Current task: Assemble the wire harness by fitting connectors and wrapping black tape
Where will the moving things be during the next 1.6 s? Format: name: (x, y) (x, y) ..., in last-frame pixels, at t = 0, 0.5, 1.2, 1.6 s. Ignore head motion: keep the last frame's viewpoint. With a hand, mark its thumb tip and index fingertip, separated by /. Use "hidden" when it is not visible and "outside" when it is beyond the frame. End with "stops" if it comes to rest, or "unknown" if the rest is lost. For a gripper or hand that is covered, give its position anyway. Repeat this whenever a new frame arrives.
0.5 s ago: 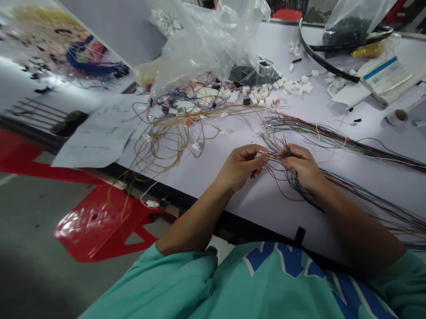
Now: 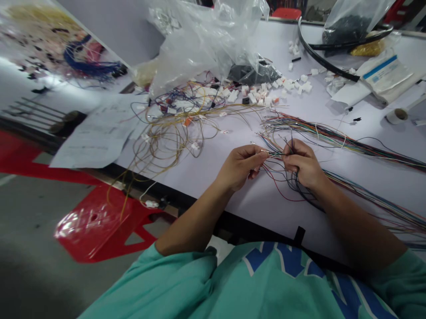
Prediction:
white and orange connector: (253, 171) (256, 165) (259, 164) (260, 158)
left hand: (271, 156)/(264, 161) (271, 152)/(263, 162) (273, 152)/(266, 161) (270, 148)/(268, 150)
right hand: (284, 159)/(288, 156) (292, 155)/(297, 151) (278, 158)/(279, 161) (281, 162)/(289, 167)

